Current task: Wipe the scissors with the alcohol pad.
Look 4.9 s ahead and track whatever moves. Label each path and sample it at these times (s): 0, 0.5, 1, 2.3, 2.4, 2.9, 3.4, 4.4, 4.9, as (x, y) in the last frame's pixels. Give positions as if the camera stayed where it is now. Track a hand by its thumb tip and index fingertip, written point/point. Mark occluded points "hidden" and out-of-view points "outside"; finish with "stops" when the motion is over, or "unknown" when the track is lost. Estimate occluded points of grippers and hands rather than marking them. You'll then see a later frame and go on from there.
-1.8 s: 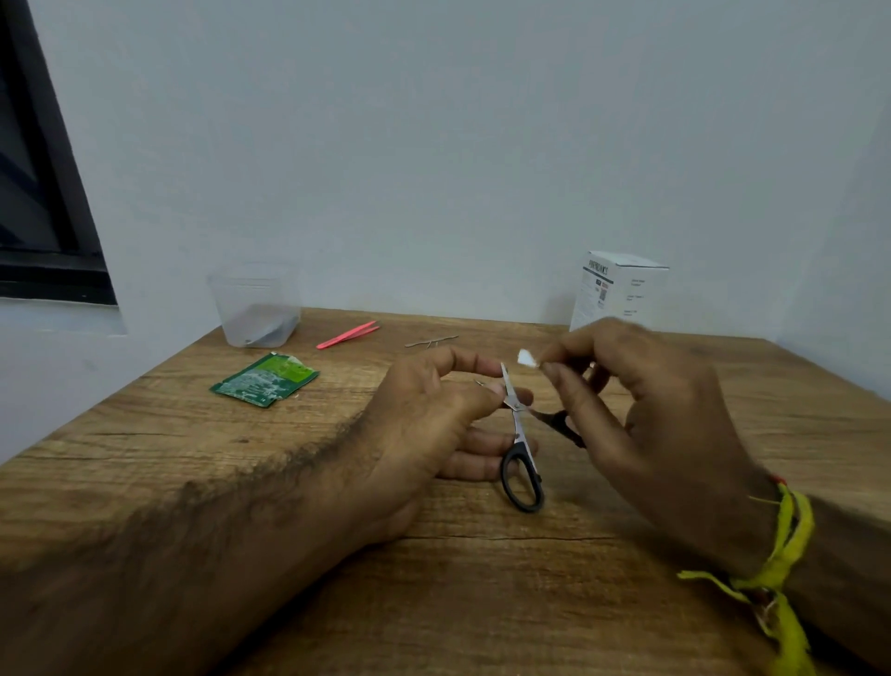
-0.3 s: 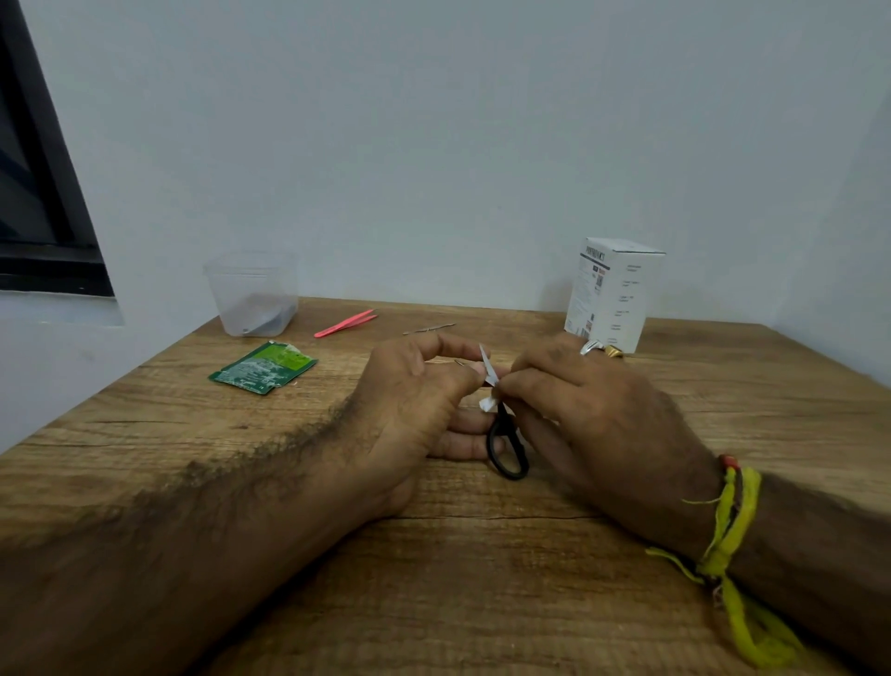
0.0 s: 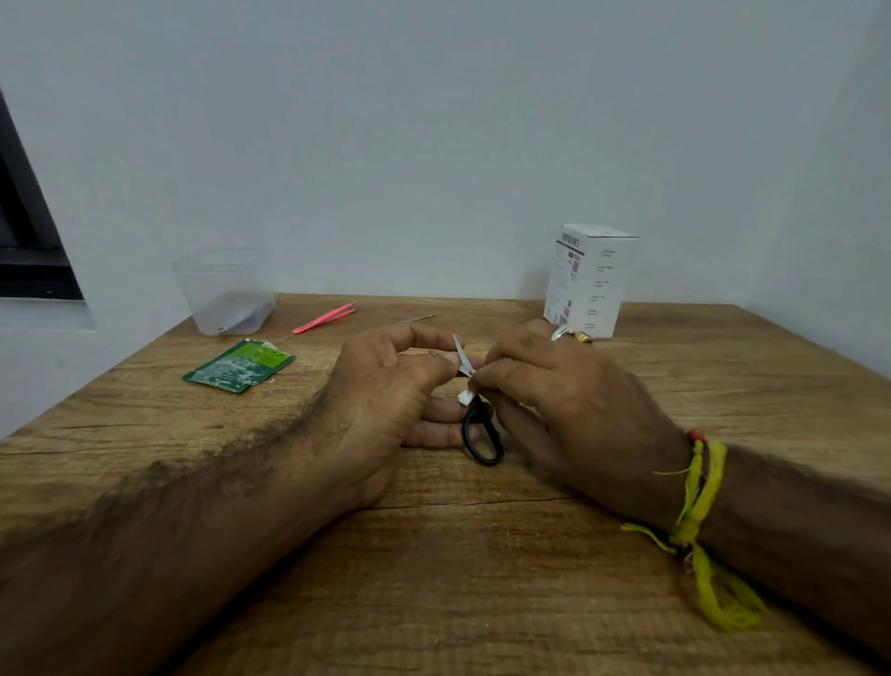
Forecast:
small black-handled scissors: (476, 401) (468, 371) (460, 364) (461, 369) (462, 370) (475, 395) (467, 373) (461, 332) (467, 379)
white alcohol pad: (466, 397) (480, 378) (467, 388) (465, 422) (466, 425) hidden hidden (481, 373) (478, 415)
left hand: (464, 356)/(464, 342) (446, 337)/(454, 327) (439, 335)/(448, 318) (458, 361)/(450, 329) (458, 362)/(450, 331) (489, 385)/(486, 342) (465, 363)/(454, 337) (472, 343)/(442, 311) (481, 366)/(453, 323)
right hand: (499, 396)/(485, 387) (495, 387)/(492, 387) (481, 404)/(482, 404) (476, 430)/(471, 433) (480, 430)/(473, 433) (491, 443)/(468, 446) (493, 423)/(480, 427) (473, 372)/(471, 385) (477, 427)/(449, 428)

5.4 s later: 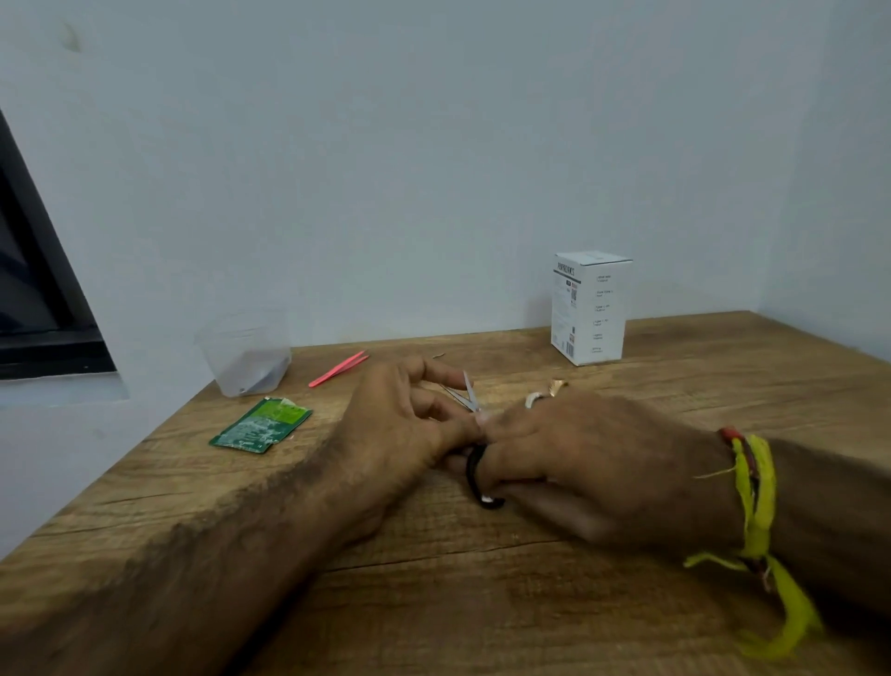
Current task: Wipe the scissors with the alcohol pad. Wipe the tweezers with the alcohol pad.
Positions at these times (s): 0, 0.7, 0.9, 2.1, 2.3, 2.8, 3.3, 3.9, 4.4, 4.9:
small black-handled scissors: (479, 435) (489, 439) (487, 438) (474, 393) (490, 394) (487, 403) (440, 382) (345, 334) (235, 324) (243, 362)
white alcohol pad: (487, 499) (476, 419) (477, 429) (500, 404) (516, 387) (504, 388) (506, 376) (474, 349) (459, 345) (472, 339)
left hand: (494, 426)/(468, 385) (471, 388)/(481, 394) (467, 392)/(478, 395) (461, 377)/(465, 366) (479, 421)/(480, 402) (484, 412)/(496, 406) (434, 377)/(434, 375) (338, 348)/(328, 332) (230, 308)/(230, 295) (408, 342)/(377, 349)
right hand: (503, 492)/(478, 498) (491, 422)/(488, 421) (491, 429)/(487, 434) (508, 406)/(507, 407) (518, 393)/(514, 396) (504, 384)/(495, 393) (507, 369)/(503, 380) (473, 338)/(472, 353) (461, 331)/(460, 345) (476, 326)/(476, 335)

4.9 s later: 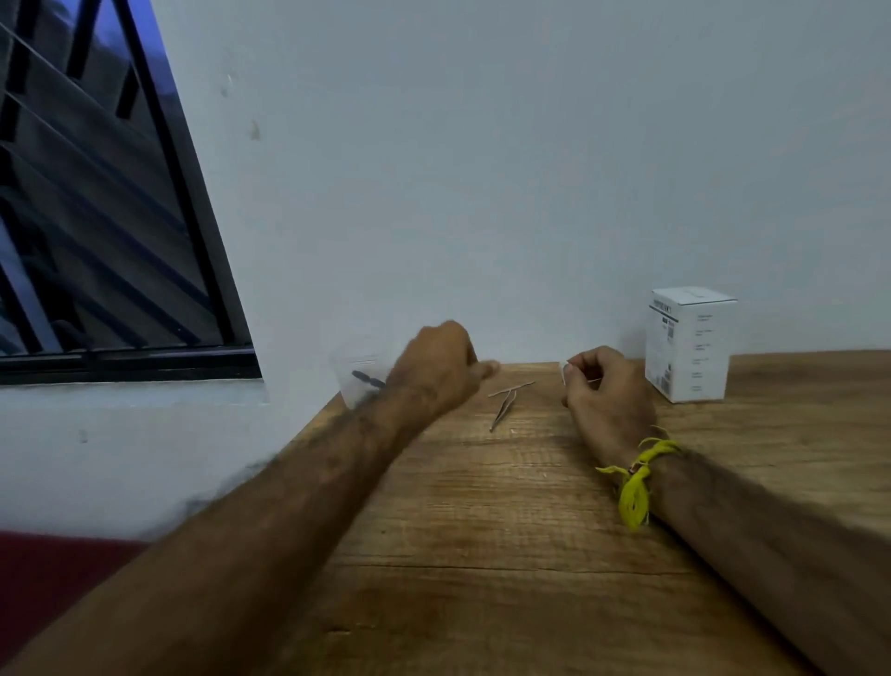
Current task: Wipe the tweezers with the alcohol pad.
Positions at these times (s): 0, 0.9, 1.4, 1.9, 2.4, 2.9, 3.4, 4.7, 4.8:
white alcohol pad: (564, 374) (556, 371) (529, 375) (523, 381) (531, 373) (524, 379) (519, 387) (510, 404) (512, 404)
silver metal tweezers: (503, 410) (534, 413) (530, 412) (531, 410) (539, 412) (532, 414) (529, 412) (518, 406) (521, 407)
left hand: (504, 373)/(475, 377) (540, 431)/(530, 406) (541, 437)/(529, 404) (540, 440)/(533, 407) (545, 444)/(540, 408) (541, 437)/(534, 406) (542, 438)/(533, 407) (534, 428)/(527, 391) (533, 432)/(529, 393)
right hand: (569, 362)/(568, 370) (559, 368)/(560, 365) (543, 380)/(536, 377) (541, 388)/(533, 383) (545, 378)/(539, 373) (542, 386)/(535, 385) (539, 394)/(534, 394) (530, 412)/(519, 407) (532, 414)/(521, 408)

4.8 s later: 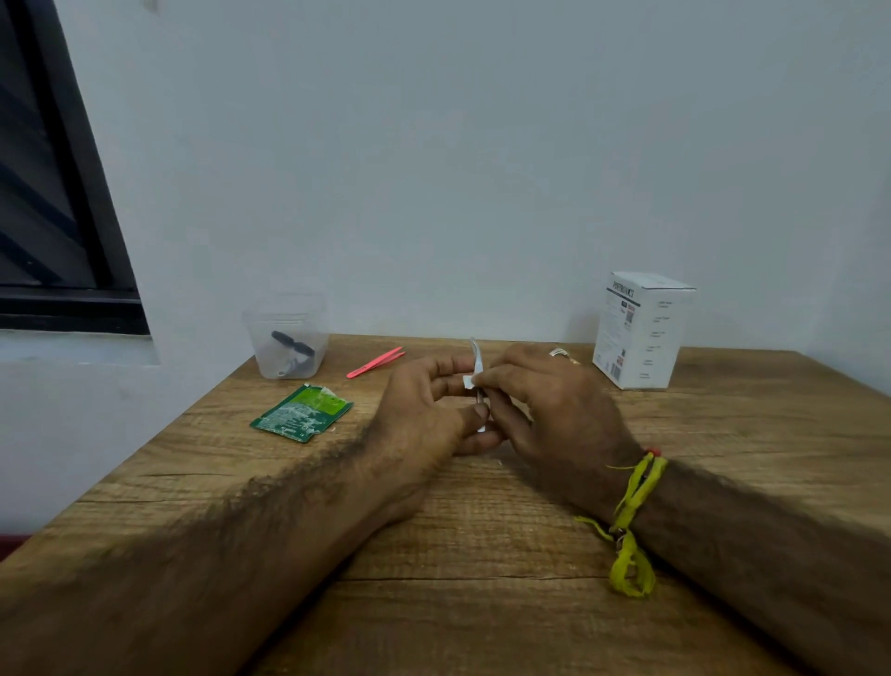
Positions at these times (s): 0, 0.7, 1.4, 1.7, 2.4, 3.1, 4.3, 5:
white alcohol pad: (469, 381) (450, 410) (456, 407) (456, 415) (459, 426) (463, 447) (495, 358) (483, 366)
silver metal tweezers: (479, 385) (461, 401) (461, 396) (462, 400) (463, 405) (464, 403) (496, 411) (494, 417)
left hand: (490, 413)/(488, 369) (464, 369)/(458, 379) (466, 372)/(454, 373) (469, 374)/(457, 379) (473, 380)/(462, 381) (471, 377)/(460, 378) (492, 390)/(500, 388) (494, 396)/(493, 386)
right hand: (491, 393)/(478, 386) (478, 415)/(465, 405) (479, 421)/(462, 410) (482, 427)/(467, 413) (484, 441)/(473, 431) (491, 466)/(476, 459) (512, 370)/(502, 360) (505, 373)/(499, 363)

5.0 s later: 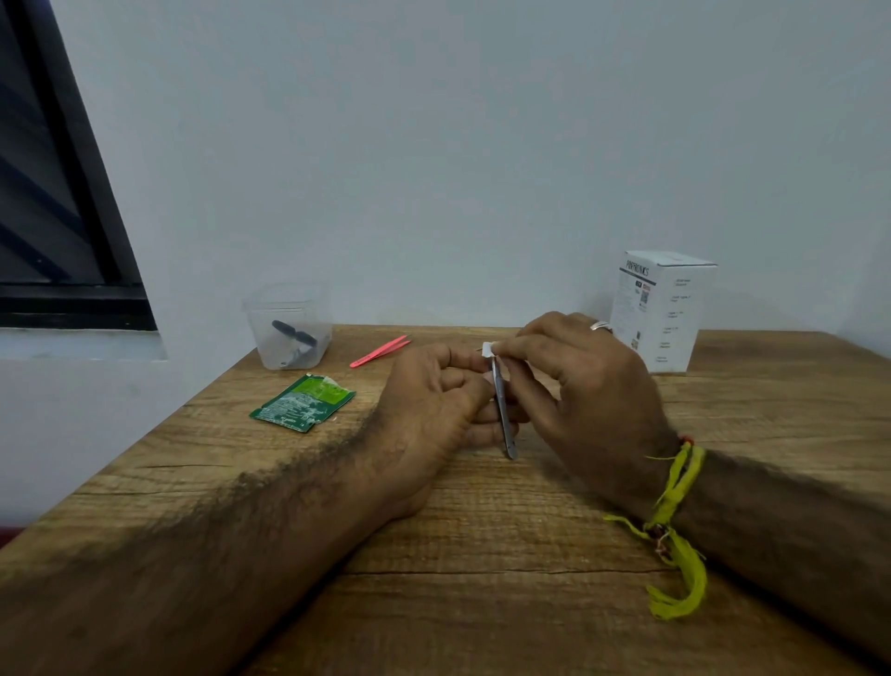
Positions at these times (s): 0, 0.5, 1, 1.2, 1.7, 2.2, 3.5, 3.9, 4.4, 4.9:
white alcohol pad: (489, 348) (496, 346) (485, 358) (483, 362) (485, 374) (488, 385) (488, 412) (501, 434) (506, 449) (508, 458)
right hand: (512, 356)/(505, 346) (514, 357)/(505, 348) (513, 365)/(500, 353) (509, 371)/(496, 362) (511, 377)/(499, 367) (513, 389)/(498, 376) (514, 425)/(498, 419) (520, 449)/(508, 438) (530, 460)/(510, 453) (518, 460)/(483, 459)

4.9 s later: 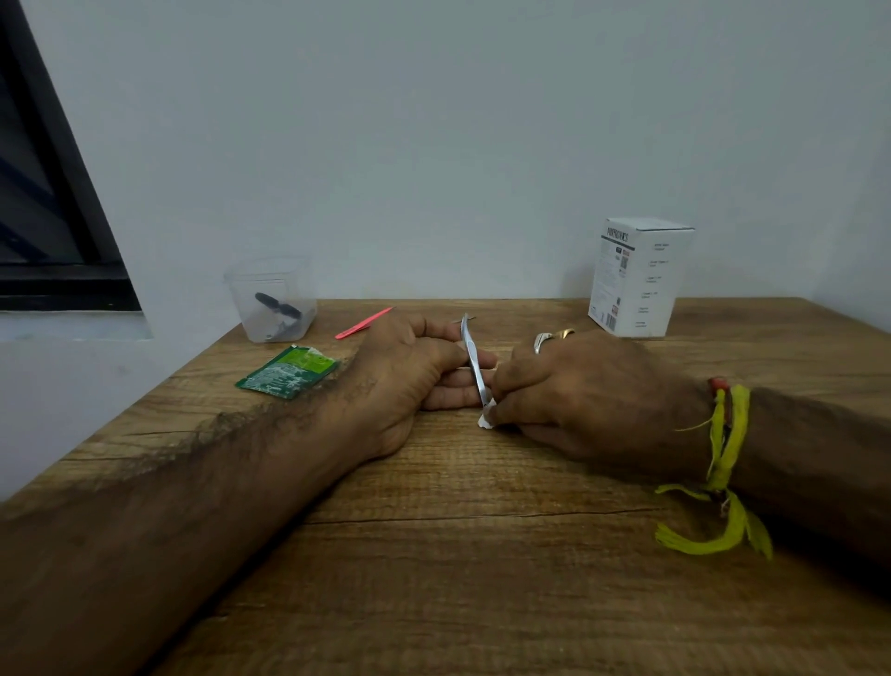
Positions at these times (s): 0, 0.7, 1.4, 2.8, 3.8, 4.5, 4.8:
white alcohol pad: (487, 417) (508, 332) (510, 330) (500, 335) (530, 307) (534, 313) (530, 315)
silver metal tweezers: (476, 367) (482, 365) (484, 360) (498, 333) (503, 334) stops
left hand: (470, 357)/(471, 343) (487, 343)/(491, 333) (490, 331)/(480, 321) (495, 364)/(503, 342) (495, 362)/(491, 352) (487, 347)/(493, 330) (496, 356)/(500, 340)
right hand: (496, 418)/(463, 420) (508, 344)/(505, 341) (509, 339)/(496, 339) (505, 333)/(497, 343) (530, 313)/(525, 314) (535, 317)/(531, 316) (528, 320)/(524, 320)

